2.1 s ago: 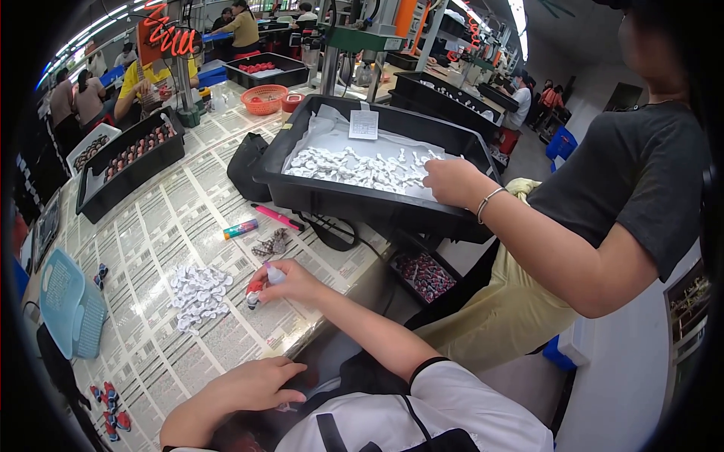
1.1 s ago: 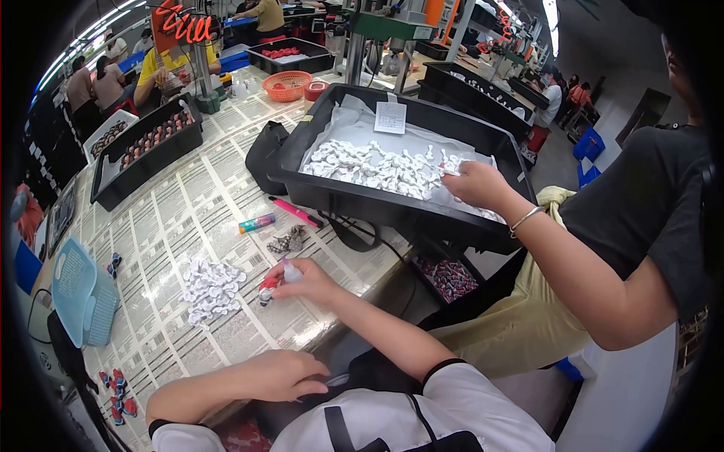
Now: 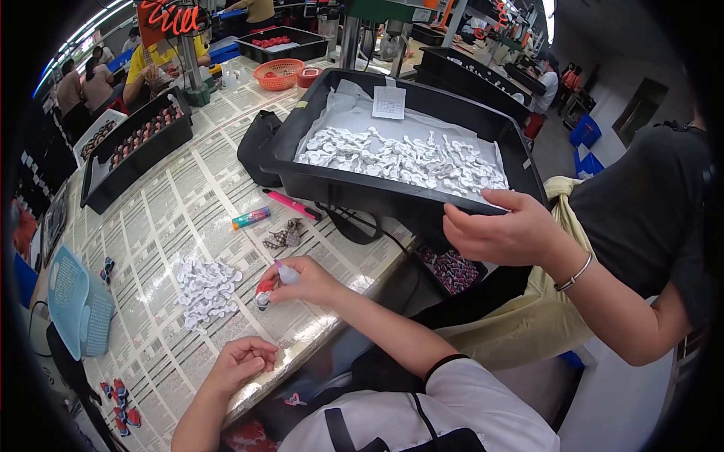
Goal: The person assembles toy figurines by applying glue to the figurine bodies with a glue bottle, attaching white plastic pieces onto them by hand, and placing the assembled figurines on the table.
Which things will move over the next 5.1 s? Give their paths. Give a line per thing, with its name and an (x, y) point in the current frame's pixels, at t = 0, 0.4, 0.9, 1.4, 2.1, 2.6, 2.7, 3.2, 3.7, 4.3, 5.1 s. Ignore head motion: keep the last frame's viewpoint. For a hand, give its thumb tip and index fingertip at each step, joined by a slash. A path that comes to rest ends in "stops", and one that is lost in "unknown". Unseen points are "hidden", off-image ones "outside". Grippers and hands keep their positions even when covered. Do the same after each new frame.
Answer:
glue bottle with purple nozzle: (287, 275) (289, 272) (291, 273) (302, 268) (289, 281) hidden hidden hidden (276, 271) (244, 294) (262, 273)
light blue plastic basket: (79, 305) (79, 305) (79, 305) (79, 305) (165, 115) (520, 98) (515, 101) (528, 109) (475, 125) stops
red and blue toy figurine: (265, 293) (266, 289) (268, 289) (279, 286) (266, 295) hidden hidden hidden (243, 290) (218, 315) (150, 297)
left hand: (262, 363)/(272, 350) (262, 360)/(272, 347) (264, 359)/(272, 346) (207, 309)/(192, 290) (120, 222)/(122, 182) (504, 109)/(515, 103) (513, 114)/(522, 106) (504, 124)/(532, 90) (235, 318)/(216, 283) (224, 333)/(203, 307) (142, 302)/(143, 307)
right hand: (273, 301)/(263, 284) (275, 297)/(265, 281) (275, 296)/(266, 280) (287, 290)/(279, 272) (273, 300)/(267, 284) (264, 305)/(256, 281) (261, 302)/(253, 274) (260, 296)/(254, 264) (254, 298)/(243, 275) (232, 320)/(216, 301) (250, 291)/(243, 277)

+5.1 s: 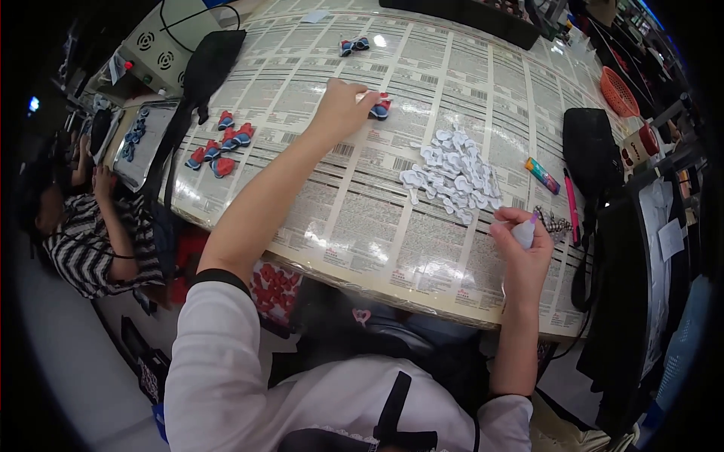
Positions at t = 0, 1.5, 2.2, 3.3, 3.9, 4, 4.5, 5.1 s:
glue bottle with purple nozzle: (524, 233) (514, 249) (514, 249) (509, 251) (503, 223) (482, 219) (534, 242) (502, 235)
red and blue toy figurine: (244, 134) (456, 201) (455, 201) (457, 209) (430, 160) (426, 153) (448, 191) (456, 210)
small white plastic piece: hidden hidden hidden hidden hidden hidden (496, 232) (456, 220)
left hand: (373, 102)/(364, 106) (453, 228)/(464, 190) (455, 228)/(464, 190) (453, 234)/(465, 200) (439, 183)/(433, 150) (432, 173)/(424, 143) (454, 217)/(460, 179) (453, 243)/(468, 198)
right hand: (497, 229)/(506, 213) (497, 260)/(525, 240) (497, 256)/(523, 239) (493, 260)/(518, 242) (484, 222)/(494, 216) (472, 223)/(482, 219) (498, 230)/(507, 225) (469, 229)/(483, 220)

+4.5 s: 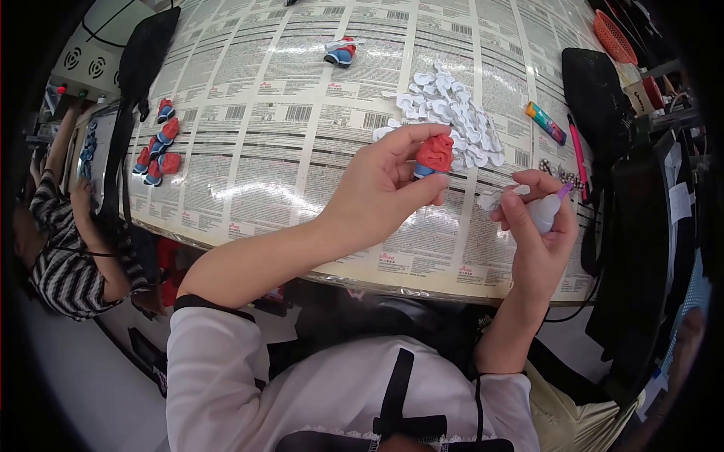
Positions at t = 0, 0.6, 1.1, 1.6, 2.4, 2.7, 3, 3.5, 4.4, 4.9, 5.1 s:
glue bottle with purple nozzle: (545, 210) (507, 203) (507, 206) (498, 215) (497, 202) (497, 203) (507, 206) (507, 214) (576, 190) (490, 232) (476, 232)
red and blue toy figurine: (433, 156) (446, 179) (447, 181) (448, 188) (448, 180) (450, 180) (466, 188) (466, 198) (447, 157) (437, 152) (436, 153)
small white plastic piece: (498, 198) (449, 187) (452, 187) (453, 194) (451, 180) (453, 182) (458, 201) (455, 209) (452, 164) (441, 154) (441, 155)
brown checkered cloth: (560, 175) (560, 175) (560, 175) (560, 175) (560, 175) (560, 175) (560, 175) (560, 175) (555, 175) (483, 173) (477, 169)
left hand: (444, 184)/(444, 133) (444, 215)/(457, 156) (443, 204)/(458, 161) (442, 205)/(459, 170) (441, 174)/(458, 163) (442, 180)/(459, 163) (447, 205)/(474, 161) (449, 220)/(472, 180) (428, 152)/(439, 141) (421, 135)/(436, 143) (424, 138)/(437, 147)
right hand: (500, 196)/(510, 188) (464, 198)/(480, 185) (463, 197)/(480, 183) (456, 205)/(472, 183) (478, 182)/(462, 174) (474, 186)/(465, 173) (460, 202)/(475, 171) (461, 210)/(481, 178) (561, 189)/(570, 174) (464, 197)/(474, 177) (460, 192)/(465, 173)

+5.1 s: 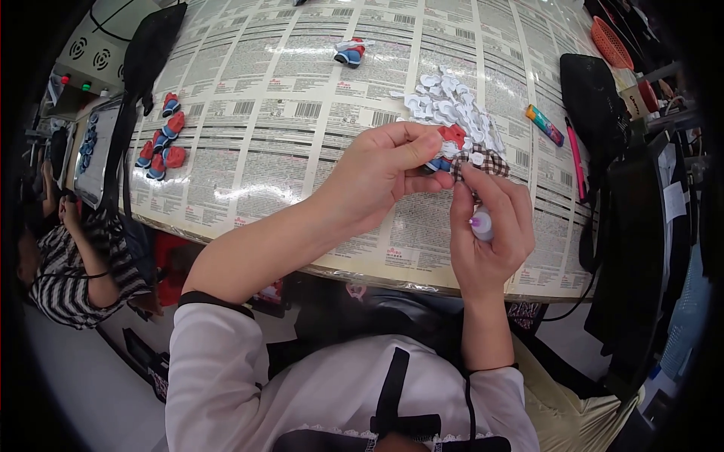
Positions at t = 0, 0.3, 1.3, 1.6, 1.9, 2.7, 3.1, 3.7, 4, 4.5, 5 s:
glue bottle with purple nozzle: (482, 225) (467, 220) (496, 225) (477, 218) (556, 223) (562, 204) (564, 208) (541, 195) (536, 202) (519, 210) (517, 211)
red and blue toy figurine: (446, 148) (445, 153) (446, 144) (449, 150) (446, 136) (331, 69) (324, 70) stops
red and blue toy figurine: (173, 125) (173, 125) (173, 125) (173, 125) (173, 125) (173, 125) (245, 126) (438, 159) stops
small white plastic piece: (451, 149) (452, 154) (452, 144) (455, 151) (449, 144) (335, 65) stops
brown checkered cloth: (483, 164) (489, 161) (498, 164) (487, 158) (552, 174) (550, 167) stops
left hand: (433, 134)/(444, 144) (435, 138)/(445, 148) (433, 129)/(444, 140) (437, 134)/(446, 143) (444, 146)/(447, 133) (326, 64)/(318, 66) (182, 120)/(173, 118) (452, 182)/(449, 152) (449, 182)/(451, 141) stops
right hand: (466, 187)/(471, 169) (466, 189)/(465, 168) (477, 193)/(486, 171) (467, 188)/(468, 168) (528, 191)/(542, 174) (551, 185)/(557, 175) (551, 186)/(555, 179) (536, 204)/(547, 179) (532, 214)/(541, 189) (512, 216)/(525, 194) (511, 215)/(524, 196)

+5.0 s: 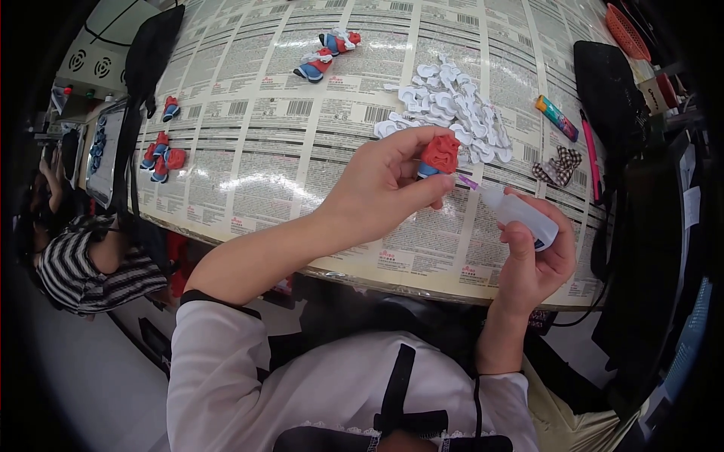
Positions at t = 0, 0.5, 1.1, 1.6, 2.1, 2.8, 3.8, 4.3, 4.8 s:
glue bottle with purple nozzle: (520, 216) (520, 216) (543, 214) (523, 153) (519, 188) (561, 211) (511, 207) (500, 218) (501, 199)
red and blue toy figurine: (438, 157) (441, 164) (440, 161) (438, 167) (430, 158) (438, 167) (448, 178) (447, 191) (451, 182)
small white plastic piece: hidden hidden hidden hidden hidden (513, 209) (450, 186) (447, 198) (445, 177)
left hand: (445, 188)/(452, 139) (443, 194)/(451, 143) (444, 192)/(449, 143) (448, 198)/(453, 147) (446, 187)/(449, 136) (448, 198)/(457, 145) (446, 199)/(463, 159) (443, 210)/(462, 173) (449, 189)/(465, 167)
right hand: (512, 221)/(529, 199) (513, 223)/(528, 196) (525, 219)/(546, 196) (498, 163)/(515, 152) (504, 187)/(519, 180) (522, 193)/(530, 186) (466, 197)/(481, 181) (457, 210)/(475, 185) (466, 191)/(471, 176)

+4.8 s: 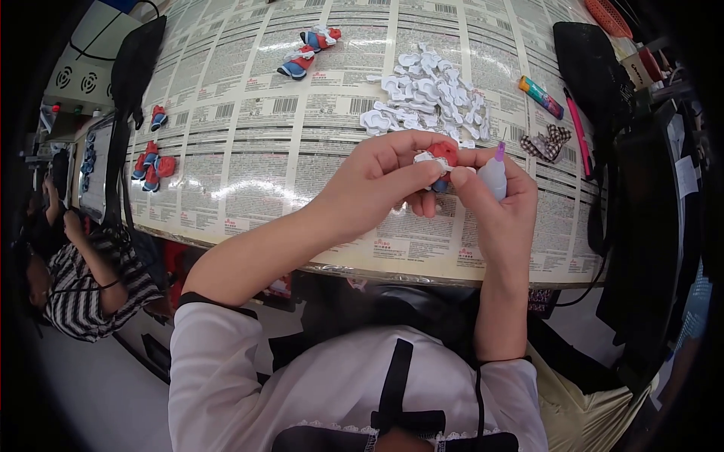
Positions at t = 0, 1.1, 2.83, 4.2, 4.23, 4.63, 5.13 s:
glue bottle with purple nozzle: (492, 179) (508, 191) (502, 203) (502, 196) (500, 196) (517, 192) (522, 194)
red and blue toy figurine: (440, 164) (463, 179) (464, 185) (464, 175) (462, 172) (270, 46) (282, 60)
small white plastic piece: (434, 162) (452, 192) (450, 194) (452, 186) (450, 184) (279, 38) (288, 53)
left hand: (439, 173)/(453, 150) (442, 205)/(465, 155) unknown
right hand: (456, 174)/(459, 159) (458, 195)/(475, 158) (458, 197)/(469, 168) (461, 185)/(473, 151) (460, 183)/(473, 150) (474, 175)/(488, 150) (480, 173)/(490, 157)

